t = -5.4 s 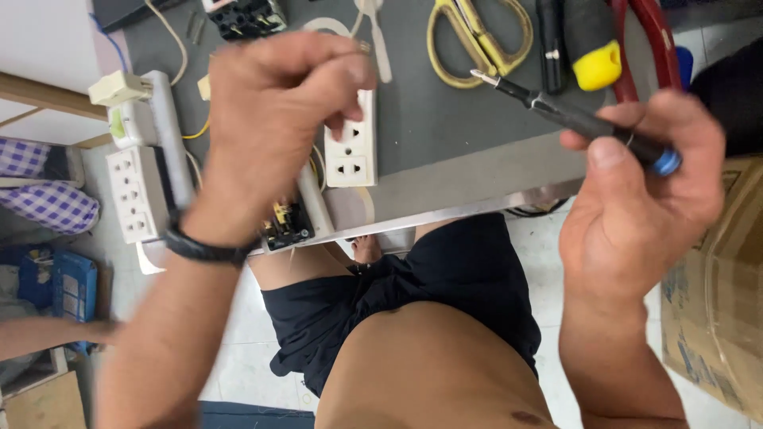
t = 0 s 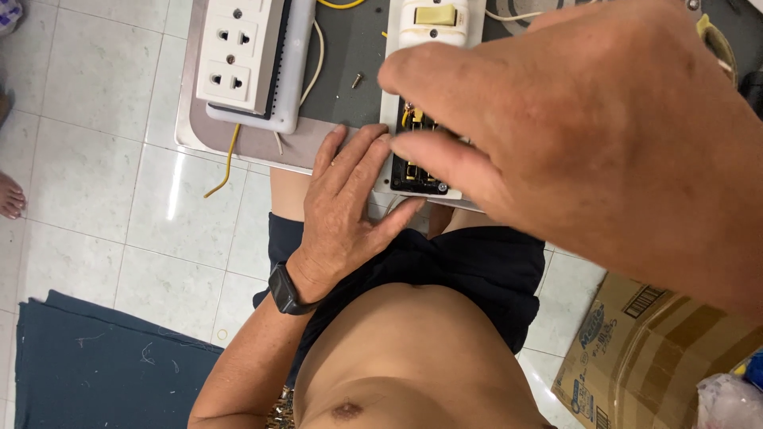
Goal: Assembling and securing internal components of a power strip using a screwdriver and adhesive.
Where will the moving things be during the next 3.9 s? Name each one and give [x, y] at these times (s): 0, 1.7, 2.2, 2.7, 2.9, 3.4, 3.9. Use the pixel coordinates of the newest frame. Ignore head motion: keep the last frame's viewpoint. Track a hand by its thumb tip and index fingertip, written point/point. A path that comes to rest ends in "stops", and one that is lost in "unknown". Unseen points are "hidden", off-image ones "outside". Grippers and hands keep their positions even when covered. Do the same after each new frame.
left hand: [422, 195]/[387, 139] [427, 173]/[392, 107] [427, 171]/[394, 108] [424, 171]/[394, 107] [423, 170]/[392, 107] [427, 169]/[396, 106] [430, 145]/[418, 96]

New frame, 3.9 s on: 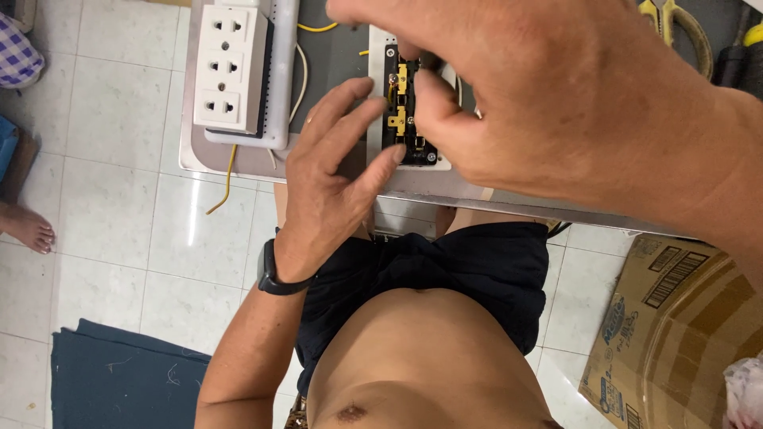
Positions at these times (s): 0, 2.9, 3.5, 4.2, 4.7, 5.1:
black precision screwdriver with blue cap: hidden [681, 103] [671, 146] [633, 156] [624, 149] [633, 148]
small metal screw: [411, 120] hidden hidden [419, 100] hidden hidden
left hand: [400, 145]/[383, 101] [435, 113]/[424, 126] [446, 104]/[413, 131] [415, 87]/[405, 124] [397, 92]/[394, 113] [495, 56]/[454, 87]
right hand: [435, 47]/[359, 17] [698, 116]/[700, 67] [692, 158]/[721, 139] [637, 172]/[661, 149] [628, 178]/[658, 149] [638, 167]/[672, 143]

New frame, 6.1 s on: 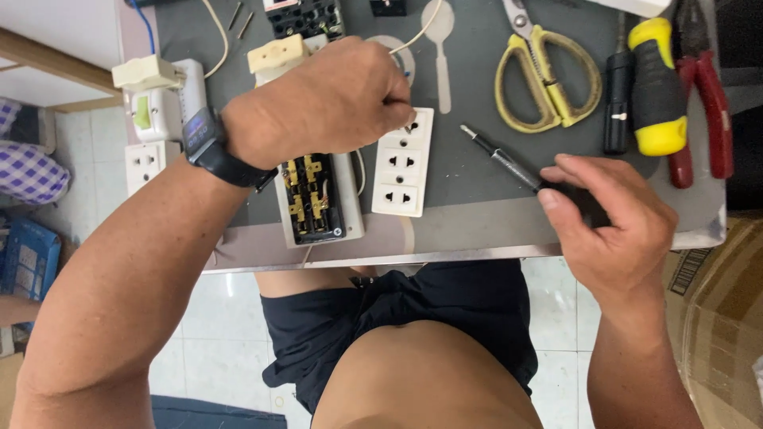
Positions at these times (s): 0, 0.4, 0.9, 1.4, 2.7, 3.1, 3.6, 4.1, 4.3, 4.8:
power strip board with switch and exposed brass contacts: [310, 164] [310, 164] [310, 164] [310, 164] [310, 164] [226, 155] [189, 194] [201, 167] [194, 168] [222, 170]
small metal screw: [408, 127] hidden hidden hidden [408, 173] stops
left hand: [404, 103]/[355, 116] [403, 117]/[373, 133] [400, 138]/[371, 170] [395, 172]/[383, 192] [334, 260]/[225, 202] [335, 233]/[245, 204] [304, 274]/[210, 241] [303, 259]/[174, 250] [307, 269]/[169, 249] [288, 278]/[197, 237]

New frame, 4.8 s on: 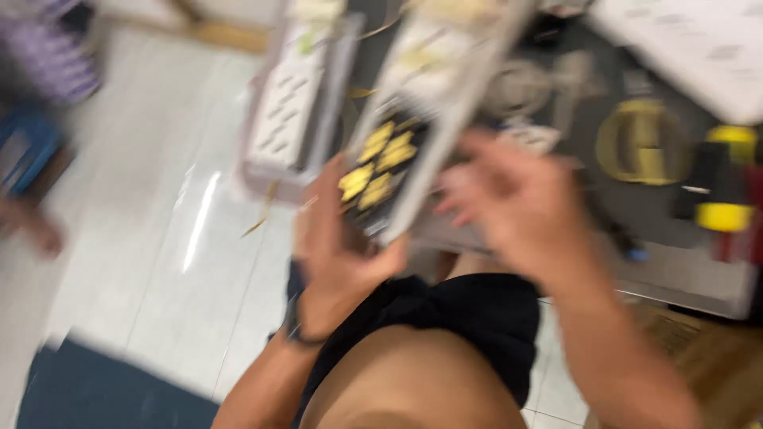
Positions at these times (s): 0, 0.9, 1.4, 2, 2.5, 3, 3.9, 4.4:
power strip board with switch and exposed brass contacts: [411, 107] [410, 134] [418, 122] stops
small white glue bottle: hidden outside outside [512, 244] [432, 255] [474, 229] [479, 222] [504, 204]
translucent glue bottle cap: hidden outside outside [484, 230] [422, 232] [457, 200] [465, 173] [330, 157]
left hand: [404, 226]/[347, 159] [440, 226]/[367, 167] [442, 216]/[377, 159] [446, 285]/[426, 213] [370, 227]/[379, 220] [470, 185]/[465, 209] [481, 176]/[482, 188] [331, 146]/[347, 147]
right hand: [453, 177]/[448, 136] outside outside [488, 268]/[511, 217] [496, 295]/[503, 244] [453, 249]/[477, 214] [459, 235]/[481, 196] [486, 223]/[516, 183]

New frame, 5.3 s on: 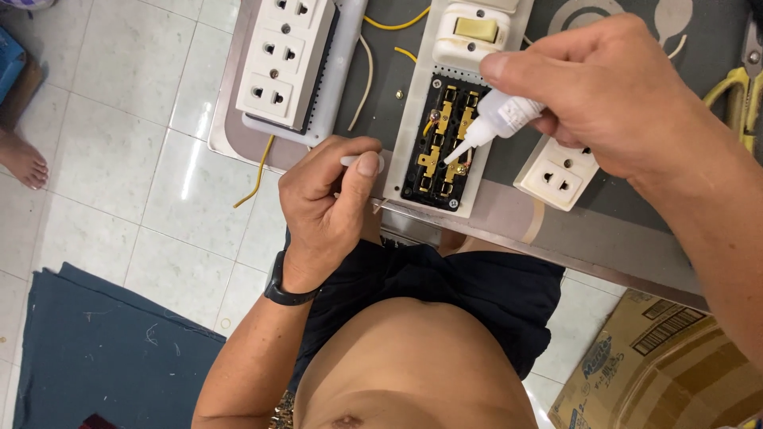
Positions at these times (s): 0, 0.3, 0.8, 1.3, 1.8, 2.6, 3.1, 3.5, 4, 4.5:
small white glue bottle: [503, 114] [494, 118] [487, 118] [488, 118] [509, 99] [492, 116] [490, 117] [490, 115] [564, 94] [565, 181]
translucent glue bottle cap: [362, 161] [364, 162] [364, 163] [363, 163] [361, 165] [360, 166] [360, 166] [359, 167] [351, 147] [449, 138]
left hand: [371, 154]/[382, 157] [371, 154]/[382, 159] [372, 153]/[382, 160] [372, 155]/[383, 157] [367, 157]/[379, 158] [365, 159]/[377, 156] [365, 161]/[378, 154] [362, 161]/[376, 155] [362, 149]/[357, 127] [455, 133]/[454, 121]
right hand: [487, 62]/[492, 97] [469, 73]/[510, 122] [463, 78]/[549, 115] [461, 86]/[547, 117] [487, 48]/[515, 92] [463, 70]/[515, 120] [462, 77]/[525, 121] [466, 68]/[525, 114] [595, 38]/[536, 74] [556, 214]/[589, 152]

